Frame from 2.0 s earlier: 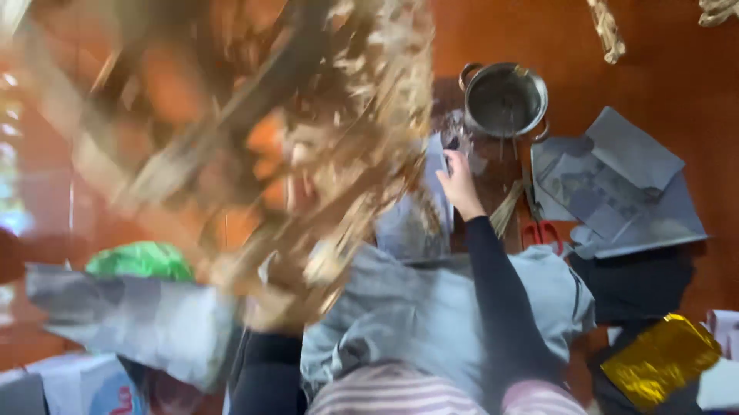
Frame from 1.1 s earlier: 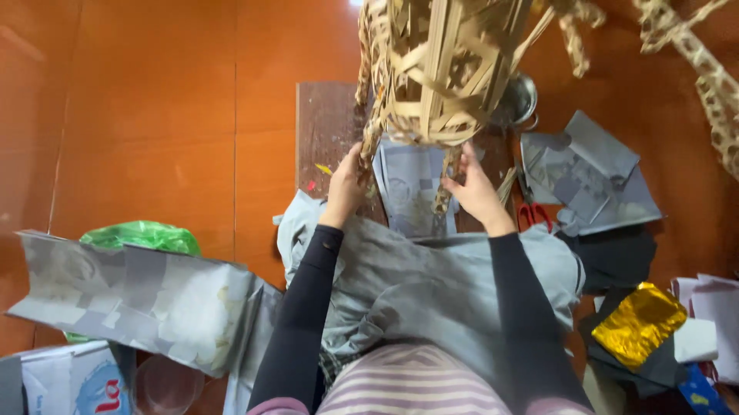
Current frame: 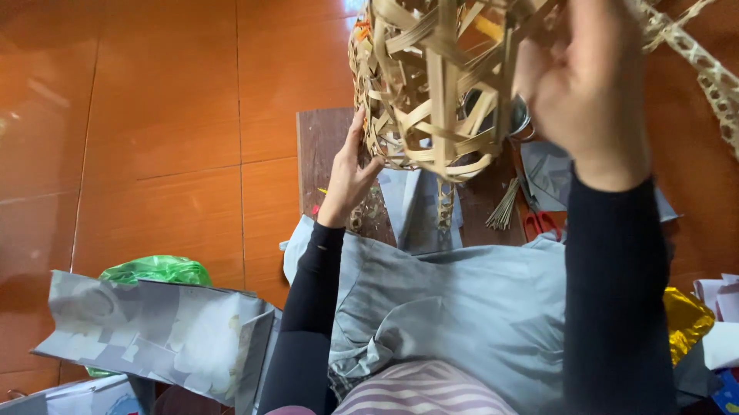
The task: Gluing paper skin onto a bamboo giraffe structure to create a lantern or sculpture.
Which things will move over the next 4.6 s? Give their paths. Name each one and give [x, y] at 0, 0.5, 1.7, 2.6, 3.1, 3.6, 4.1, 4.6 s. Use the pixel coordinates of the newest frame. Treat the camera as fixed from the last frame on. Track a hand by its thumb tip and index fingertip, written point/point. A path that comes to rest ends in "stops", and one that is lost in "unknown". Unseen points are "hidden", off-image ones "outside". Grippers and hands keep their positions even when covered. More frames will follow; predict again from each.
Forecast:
woven bamboo animal frame: [418, 86] [425, 92] [413, 115] [418, 114] [414, 116] [417, 123] [412, 127] [414, 110]
left hand: [381, 158]/[360, 107] [385, 155]/[363, 109] [368, 174]/[359, 152] [365, 163]/[358, 126] [363, 183]/[342, 143] [352, 196]/[349, 174] [356, 195]/[346, 169] [364, 179]/[360, 164]
right hand: [540, 22]/outside [550, 49]/[542, 28] [455, 113]/[474, 78] [500, 112]/[485, 101] [453, 103]/[466, 93] [438, 198]/[445, 178] [453, 176]/[462, 158] [354, 156]/[336, 124]

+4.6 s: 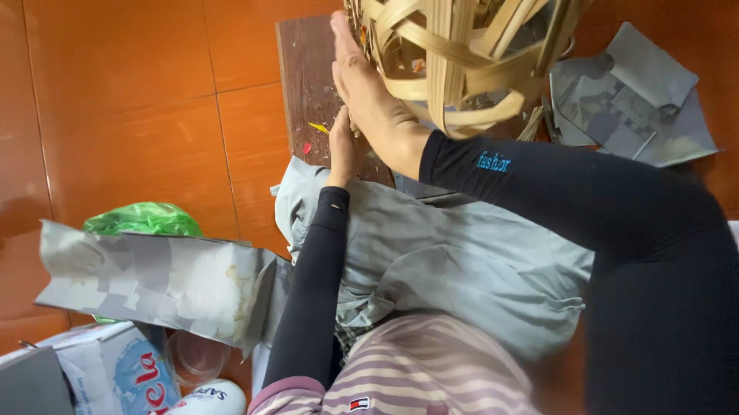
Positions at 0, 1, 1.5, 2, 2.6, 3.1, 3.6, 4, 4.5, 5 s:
woven bamboo animal frame: [445, 55] [378, 12] stops
bundle of thin bamboo strips: [531, 124] [531, 124] [527, 137] [524, 149] [507, 139] [523, 124] [493, 100] [512, 120] [542, 113] [542, 113]
single thin bamboo strip: hidden hidden hidden hidden [527, 142] [529, 147] [540, 135] [560, 128] [540, 135] [470, 187]
left hand: [366, 122]/[360, 104] [341, 144]/[329, 116] [339, 141]/[330, 126] [346, 153]/[340, 148] [472, 199]/[465, 193] [524, 147]/[513, 132] [481, 120]/[475, 123] [475, 154]/[472, 145] [498, 142]/[494, 134] [468, 177]/[469, 173]
right hand: [352, 116]/[325, 70] [498, 166]/[507, 156] [511, 155]/[519, 159] [551, 143]/[551, 148] [544, 152]/[541, 153] [541, 165]/[537, 166] [547, 165]/[542, 167] [558, 161]/[552, 163] [545, 167]/[541, 170] [479, 200]/[472, 191]

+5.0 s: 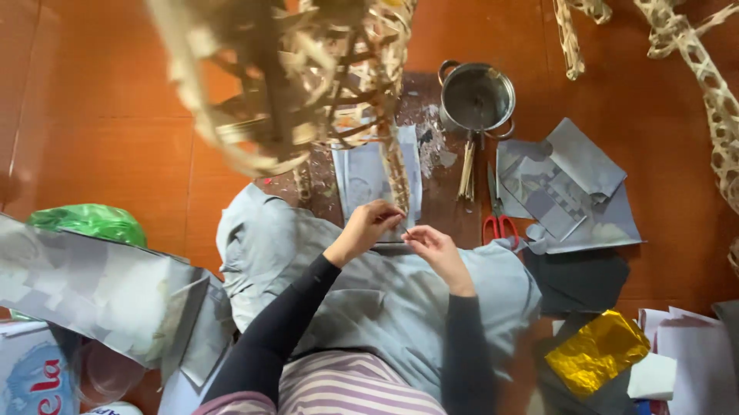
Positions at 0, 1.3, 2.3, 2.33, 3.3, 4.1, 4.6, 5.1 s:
woven bamboo animal frame: [323, 75] [337, 41] [378, 66] [379, 68] [390, 68] [385, 63] [379, 70] [385, 71]
single thin bamboo strip: [403, 228] [421, 210] [357, 181] [357, 182] [346, 164] [347, 162] [353, 168] [352, 173]
left hand: [399, 218]/[402, 215] [282, 125]/[311, 131] [308, 141]/[335, 147] [310, 142]/[335, 145] [350, 163]/[347, 147] [352, 172]/[318, 144] [333, 135]/[310, 116] [338, 131]/[318, 118]
right hand: [411, 242]/[406, 233] [426, 226]/[420, 223] [365, 203]/[361, 186] [365, 202]/[361, 186] [356, 173]/[356, 166] [359, 165]/[360, 157] [359, 171]/[359, 162] [359, 174]/[361, 171]

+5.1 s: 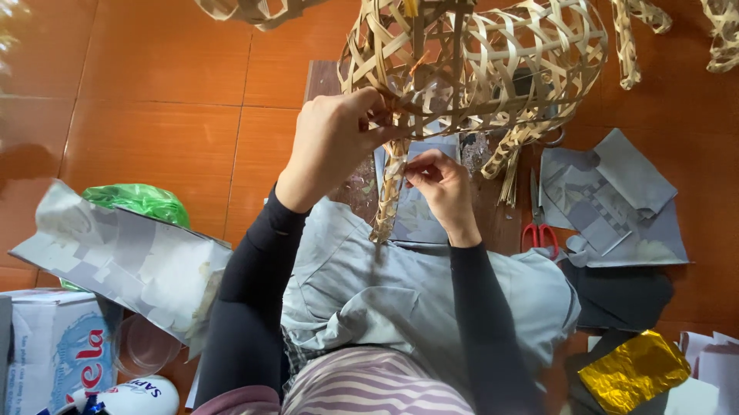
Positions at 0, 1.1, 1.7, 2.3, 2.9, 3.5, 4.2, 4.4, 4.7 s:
left hand: [404, 127]/[384, 112] [401, 128]/[390, 115] [404, 118]/[397, 102] [408, 114]/[387, 115] [396, 119]/[388, 108] [407, 118]/[400, 110] [407, 121]/[393, 128] [406, 122]/[393, 125] [396, 126]/[390, 122]
right hand: [407, 171]/[409, 168] [405, 176]/[408, 169] [404, 175]/[407, 168] [410, 171]/[412, 166] [409, 173]/[410, 169] [414, 175]/[429, 167] [415, 168]/[431, 160] [415, 167]/[430, 161] [387, 190]/[406, 154]

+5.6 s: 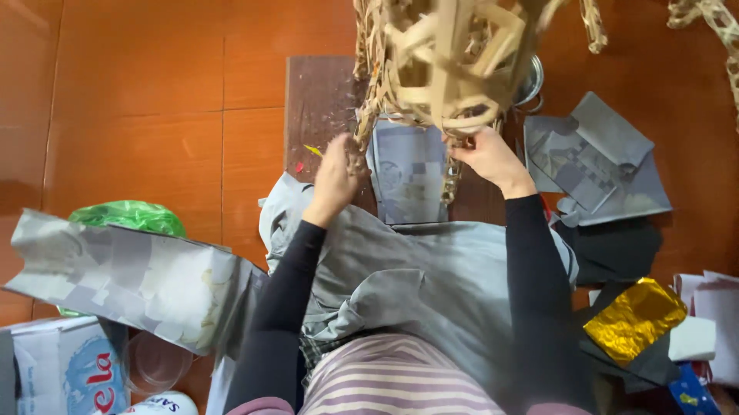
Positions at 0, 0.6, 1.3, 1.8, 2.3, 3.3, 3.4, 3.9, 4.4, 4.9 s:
woven bamboo animal frame: [436, 63] [433, 61] [424, 55] [445, 34] [448, 37] outside [239, 1] [247, 75] [262, 61] [262, 61]
left hand: [358, 158]/[344, 131] [364, 156]/[362, 140] [344, 179]/[333, 154] [352, 181]/[342, 155] [357, 178]/[352, 154] [363, 171]/[349, 115] [340, 146]/[326, 98] [289, 152]/[310, 146] [397, 200]/[400, 201] [414, 208]/[414, 201]
right hand: [448, 152]/[443, 134] [453, 161]/[457, 129] [464, 205]/[467, 200] [464, 206]/[466, 201] [436, 193]/[461, 172] [375, 159]/[374, 134] [351, 170]/[351, 145] [388, 245]/[385, 240] [544, 407]/[497, 388] [522, 178]/[521, 179]

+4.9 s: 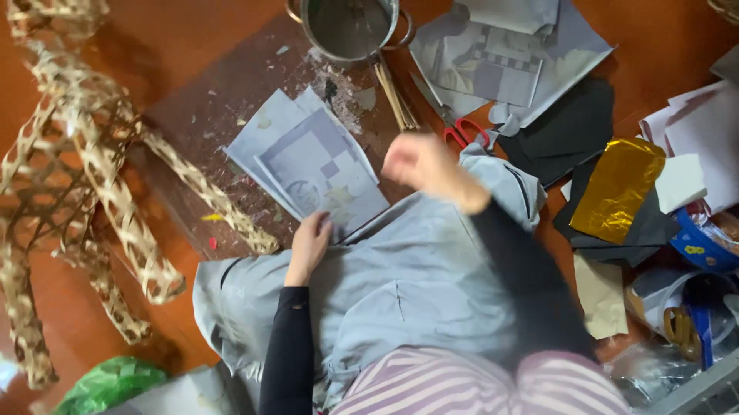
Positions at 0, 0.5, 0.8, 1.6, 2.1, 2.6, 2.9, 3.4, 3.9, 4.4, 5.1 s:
folded gray patterned paper sheet: [508, 14] [508, 14] [497, 16] [352, 181] [333, 168] [352, 171] [341, 179] [345, 169] [351, 167] [334, 159] [337, 162]
long-handled glue brush: [369, 58] [369, 58] [369, 58] [369, 58] [369, 58] [369, 58] [369, 58] [369, 58] [359, 42] [360, 138] [381, 194]
left hand: [328, 225]/[326, 215] [336, 237]/[327, 225] [337, 239]/[327, 229] [317, 206]/[343, 197] [325, 200]/[351, 201] [333, 209]/[331, 200] [314, 208]/[316, 201] [314, 203]/[309, 195] [330, 210]/[322, 199] [314, 203]/[311, 200] [317, 205]/[312, 203]
right hand: [393, 170]/[394, 170] [482, 43]/[489, 9] [506, 38]/[507, 34] [390, 180]/[372, 183] [341, 218]/[343, 199] [379, 182]/[369, 189] [400, 140]/[398, 130] [399, 62]/[402, 55] [385, 68]/[383, 52] [411, 157]/[403, 145] [421, 214]/[410, 196]

